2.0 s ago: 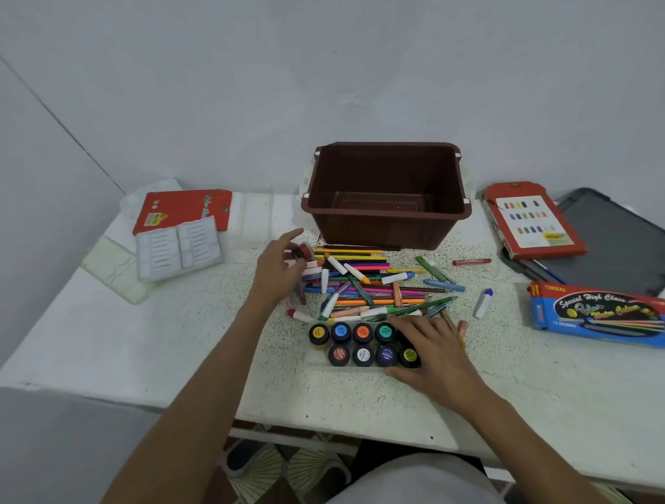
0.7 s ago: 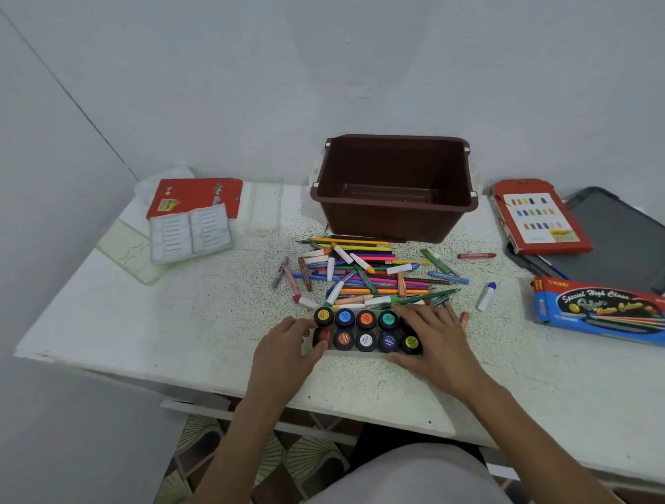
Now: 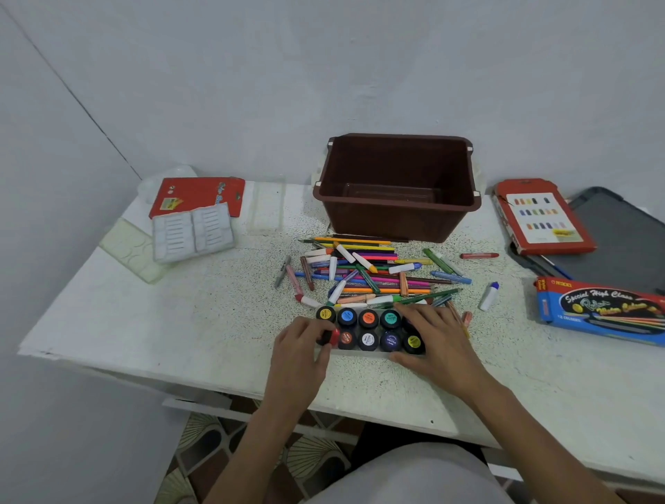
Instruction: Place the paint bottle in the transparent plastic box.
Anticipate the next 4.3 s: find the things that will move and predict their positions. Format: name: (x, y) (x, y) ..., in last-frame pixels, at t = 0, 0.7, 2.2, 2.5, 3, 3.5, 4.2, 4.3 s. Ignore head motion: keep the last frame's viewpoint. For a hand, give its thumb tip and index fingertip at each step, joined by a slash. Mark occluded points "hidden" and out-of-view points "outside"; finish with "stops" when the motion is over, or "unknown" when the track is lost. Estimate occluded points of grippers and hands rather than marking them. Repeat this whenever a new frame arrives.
left hand: (329, 349)/(333, 329) (326, 346)/(328, 321) (322, 348)/(324, 333) (322, 348)/(323, 335) (324, 348)/(321, 329) stops
right hand: (388, 353)/(398, 302) (387, 353)/(397, 302) (350, 354)/(348, 323) (344, 351)/(346, 343) (344, 346)/(347, 338) stops

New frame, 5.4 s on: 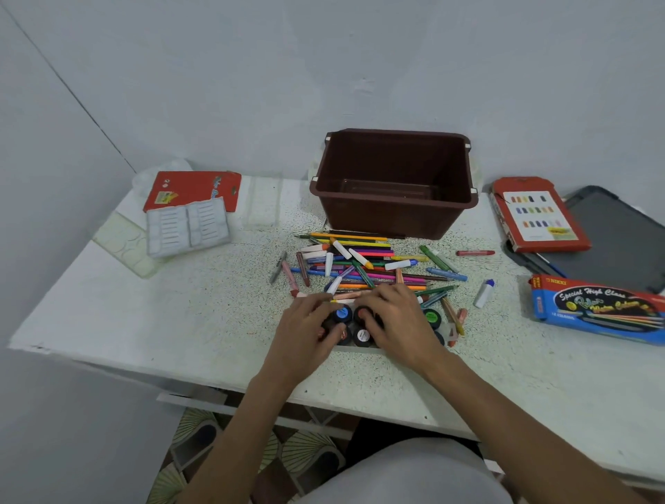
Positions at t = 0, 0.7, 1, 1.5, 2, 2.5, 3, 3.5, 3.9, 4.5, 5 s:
left hand: (339, 324)/(336, 306) (342, 331)/(343, 309) (343, 330)/(344, 309) (342, 330)/(345, 309) (374, 353)/(363, 311) (374, 354)/(363, 312) (388, 368)/(380, 322) (393, 361)/(384, 315) (393, 361)/(384, 316) (393, 360)/(384, 315) (412, 361)/(405, 314)
right hand: (363, 311)/(356, 300) (364, 317)/(360, 313) (360, 345)/(364, 336) (366, 341)/(362, 332) (390, 332)/(387, 323) (389, 321)/(387, 317) (410, 325)/(406, 313) (407, 322)/(407, 317) (408, 323)/(405, 318) (401, 350)/(404, 314) (434, 326)/(432, 315)

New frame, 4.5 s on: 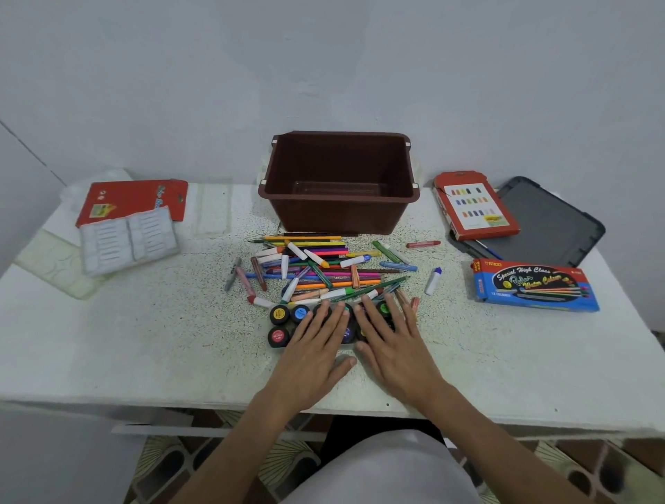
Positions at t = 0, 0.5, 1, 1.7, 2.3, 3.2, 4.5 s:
left hand: (353, 354)/(342, 310) (371, 352)/(361, 308) (369, 353)/(360, 308) (368, 353)/(360, 310) (364, 350)/(353, 305) (323, 357)/(311, 313) (194, 246)/(176, 231)
right hand: (359, 343)/(360, 308) (389, 316)/(386, 306) (387, 315)/(382, 308) (387, 337)/(384, 326) (377, 337)/(380, 306) (329, 357)/(330, 312) (254, 253)/(259, 227)

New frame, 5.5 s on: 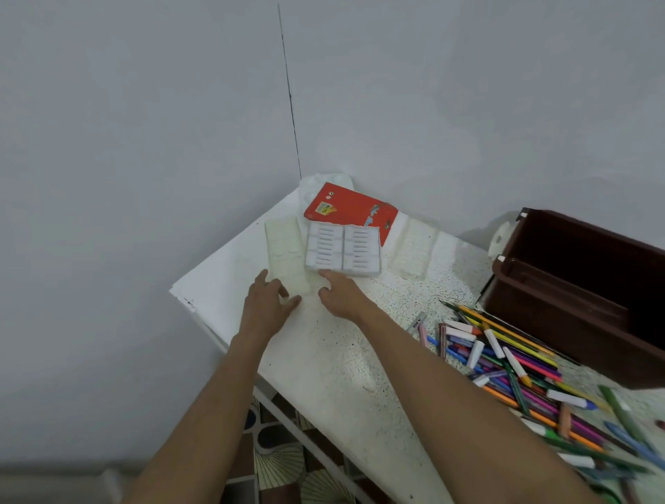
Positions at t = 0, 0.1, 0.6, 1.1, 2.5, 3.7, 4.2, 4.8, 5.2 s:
translucent plastic box lid: (287, 256) (287, 265) (287, 273) (398, 320) (596, 466) (538, 475) (536, 473) (544, 478) (542, 477)
left hand: (301, 299)/(287, 301) (308, 311)/(285, 314) (307, 324)/(287, 328) (343, 348)/(340, 330) (487, 375)/(484, 377) (480, 438)/(493, 400) (549, 472)/(555, 457) (549, 471)/(554, 455) (492, 431)/(493, 412)
right hand: (324, 290)/(322, 270) (325, 292)/(321, 272) (320, 280)/(317, 269) (461, 285)/(460, 278) outside outside outside outside outside/(606, 491)

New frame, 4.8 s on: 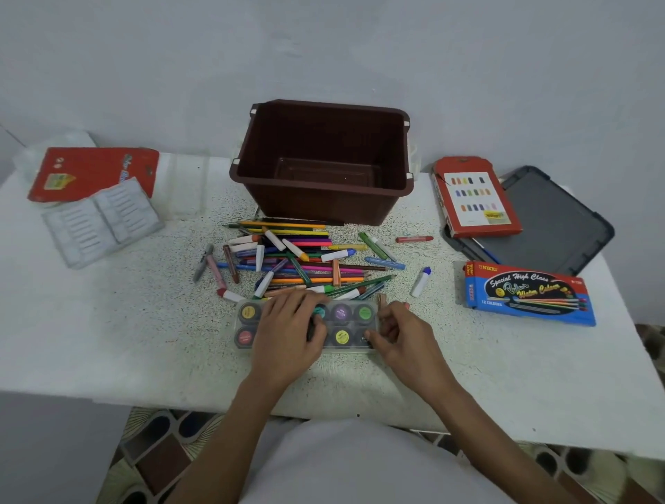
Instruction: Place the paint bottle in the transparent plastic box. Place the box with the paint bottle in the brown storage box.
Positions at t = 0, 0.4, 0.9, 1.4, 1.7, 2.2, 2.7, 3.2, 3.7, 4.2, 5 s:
clear plastic box of paint bottles: (306, 328) (306, 328) (306, 328) (306, 328) (306, 328) (307, 326) (308, 300) (325, 148) (326, 186) stops
translucent plastic box lid: (306, 324) (307, 324) (304, 325) (304, 325) (305, 324) (306, 324) (307, 296) (324, 141) (326, 181) stops
left hand: (318, 317)/(323, 303) (276, 312)/(273, 298) (255, 311)/(231, 310) (257, 311)/(232, 322) (256, 308)/(232, 322) (270, 366)/(269, 290) (264, 335)/(272, 266) (282, 172)/(291, 108) (292, 190)/(302, 163) (316, 175)/(296, 173) (186, 159)/(190, 155)
right hand: (366, 333)/(377, 324) (359, 338)/(356, 306) (336, 353)/(337, 304) (333, 351)/(335, 304) (334, 350)/(338, 305) (337, 353)/(336, 303) (343, 328)/(331, 263) (355, 179)/(357, 110) (352, 192)/(353, 170) (347, 183)/(346, 174) (285, 151)/(281, 149)

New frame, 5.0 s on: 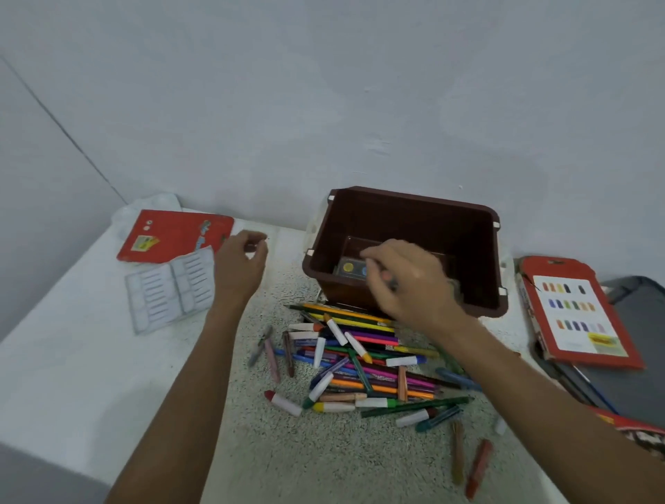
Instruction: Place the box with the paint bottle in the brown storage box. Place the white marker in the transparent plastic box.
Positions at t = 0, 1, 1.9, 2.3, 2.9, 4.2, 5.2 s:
transparent ridged marker tray: (255, 260) (249, 259) (331, 413) (384, 426) (395, 447) (416, 477) (411, 450)
left hand: (261, 242)/(265, 237) (240, 268)/(225, 258) (309, 426)/(329, 417) (339, 416)/(350, 403) (359, 478)/(344, 400) outside/(425, 450) outside/(398, 429)
right hand: (368, 260)/(363, 255) (275, 285)/(279, 267) (371, 379)/(370, 358) (450, 470)/(449, 417) (467, 488)/(459, 458) outside/(487, 491) (481, 468)/(482, 473)

